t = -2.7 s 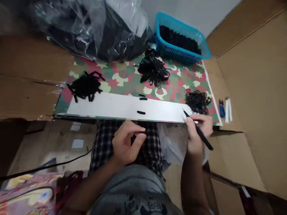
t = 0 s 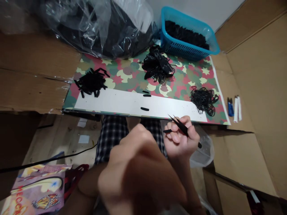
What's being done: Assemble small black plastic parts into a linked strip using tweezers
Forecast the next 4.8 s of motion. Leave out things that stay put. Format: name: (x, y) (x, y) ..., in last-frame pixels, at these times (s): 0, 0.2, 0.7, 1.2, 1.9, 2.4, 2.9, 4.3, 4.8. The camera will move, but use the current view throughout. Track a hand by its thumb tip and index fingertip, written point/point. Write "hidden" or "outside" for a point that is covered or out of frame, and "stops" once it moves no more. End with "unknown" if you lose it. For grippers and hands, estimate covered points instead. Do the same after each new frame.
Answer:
black tweezers: (184, 130) (187, 134) (185, 137) (187, 135) (182, 136) (180, 140) (185, 146) (173, 153) (232, 123)
small black plastic strip: (167, 131) (168, 136) (167, 138) (127, 107) hidden hidden hidden hidden hidden
small black plastic strip: (145, 109) (145, 109) (145, 109) (145, 109) (145, 109) (151, 119) (154, 123) (134, 121) (130, 119)
right hand: (190, 125)/(183, 125) (193, 129)/(184, 128) (190, 134)/(181, 131) (188, 130)/(182, 127) (179, 131)/(175, 125) (166, 130)/(173, 128) (171, 132)/(177, 136) (156, 138)/(157, 143) (223, 110)/(230, 110)

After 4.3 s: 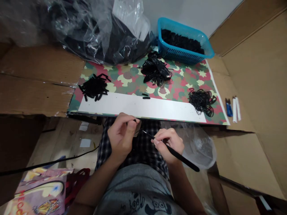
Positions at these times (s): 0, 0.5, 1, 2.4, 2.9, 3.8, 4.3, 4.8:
black tweezers: (171, 151) (228, 122) (198, 147) (170, 142) (192, 129) (192, 132) (180, 150) (181, 152)
small black plastic strip: (134, 121) (130, 119) (140, 125) (143, 131) (145, 129) (145, 127) (147, 130) (147, 131)
left hand: (133, 119)/(138, 122) (131, 117)/(131, 117) (142, 126)/(143, 125) (148, 133)/(143, 132) (147, 130)/(148, 128) (147, 128)/(149, 126) (149, 131)/(151, 129) (149, 132)/(151, 130)
right hand: (155, 138)/(156, 142) (219, 109)/(226, 110) (178, 138)/(185, 135) (160, 139)/(167, 140) (184, 119)/(186, 120) (183, 121)/(186, 122) (165, 144)/(167, 144) (164, 143)/(164, 143)

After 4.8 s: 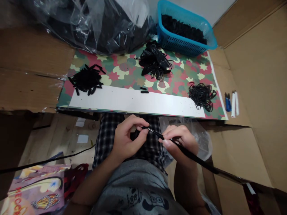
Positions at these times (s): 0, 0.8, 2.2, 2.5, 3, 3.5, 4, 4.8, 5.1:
black tweezers: (182, 150) (178, 135) (177, 139) (173, 132) (170, 133) (167, 136) (178, 138) (185, 151) (181, 153)
small black plastic strip: (145, 127) (150, 133) (157, 134) (155, 132) (123, 108) hidden hidden hidden hidden
small black plastic strip: (144, 92) (144, 92) (144, 92) (144, 92) (144, 92) (144, 92) (143, 99) (143, 130) (141, 131)
left hand: (147, 129)/(149, 126) (156, 135)/(153, 134) (158, 136)/(155, 137) (154, 133)/(153, 135) (118, 108)/(119, 107) (133, 91)/(133, 85) (142, 96)/(142, 100) (141, 131)/(143, 129) (142, 133)/(143, 130)
right hand: (163, 140)/(164, 141) (180, 132)/(182, 132) (160, 132)/(166, 129) (159, 130)/(162, 124) (155, 126)/(158, 119) (154, 127)/(156, 122) (163, 128)/(169, 126) (166, 144)/(172, 142) (163, 145)/(165, 144)

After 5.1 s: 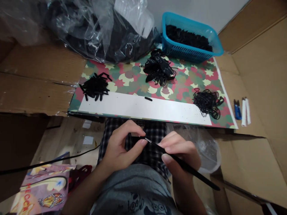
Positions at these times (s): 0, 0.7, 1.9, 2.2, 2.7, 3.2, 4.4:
black tweezers: (182, 163) (178, 157) (182, 157) (181, 158) (169, 145) (192, 132) (179, 157)
small black plastic strip: (143, 137) (140, 137) (145, 143) (145, 143) (147, 148) (148, 142) (145, 137)
left hand: (145, 139)/(145, 136) (142, 139)/(142, 137) (147, 144)/(145, 142) (147, 144)/(146, 143) (154, 152)/(146, 149) (151, 143)/(152, 141) (147, 138)/(149, 138)
right hand: (164, 153)/(166, 153) (158, 150)/(160, 150) (165, 154)/(168, 152) (164, 154)/(167, 152) (167, 148)/(170, 146) (182, 122)/(184, 122) (163, 150)/(165, 150)

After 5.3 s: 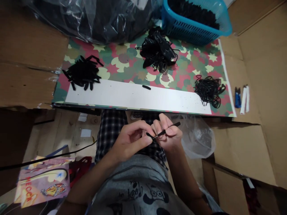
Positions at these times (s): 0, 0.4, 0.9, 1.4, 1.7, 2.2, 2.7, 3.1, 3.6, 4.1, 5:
black tweezers: (166, 131) (175, 130) (195, 142) (189, 149) (191, 151) (191, 151) (186, 144) (171, 135) (171, 137) (182, 151) (180, 145)
small black plastic strip: (150, 135) (151, 133) (150, 135) (149, 135) (150, 136) (151, 135) (151, 138) (152, 142) (150, 140) (143, 134) (144, 137)
left hand: (155, 138)/(153, 140) (155, 135)/(154, 135) (154, 137)/(154, 136) (152, 137)/(154, 136) (153, 138)/(154, 137) (153, 137)/(154, 136) (155, 141)/(154, 141) (154, 147)/(154, 145) (153, 145)/(152, 142) (148, 137)/(147, 135) (148, 140)/(149, 139)
right hand: (165, 132)/(167, 130) (173, 136)/(176, 133) (186, 140)/(190, 140) (174, 148)/(178, 149) (176, 148)/(180, 149) (174, 148)/(178, 148) (175, 147)/(178, 144) (170, 138)/(171, 137) (170, 139)/(171, 139) (163, 149)/(164, 148) (164, 147)/(167, 144)

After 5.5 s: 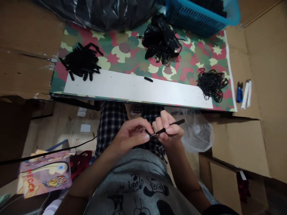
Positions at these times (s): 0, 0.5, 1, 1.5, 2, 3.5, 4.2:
black tweezers: (167, 128) (166, 133) (173, 130) (179, 130) (178, 128) (176, 135) (165, 131)
small black plastic strip: (148, 133) (151, 134) (150, 133) (139, 127) (139, 127) (142, 129) (147, 134)
left hand: (152, 137)/(152, 137) (152, 138)/(153, 137) (153, 137)/(153, 135) (144, 128)/(143, 127) (141, 130)/(142, 125) (145, 131)/(143, 130) (149, 136)/(147, 136)
right hand: (165, 131)/(169, 129) (166, 135)/(169, 133) (172, 133)/(175, 132) (168, 131)/(174, 128) (167, 129)/(172, 126) (162, 137)/(167, 135) (163, 131)/(168, 132)

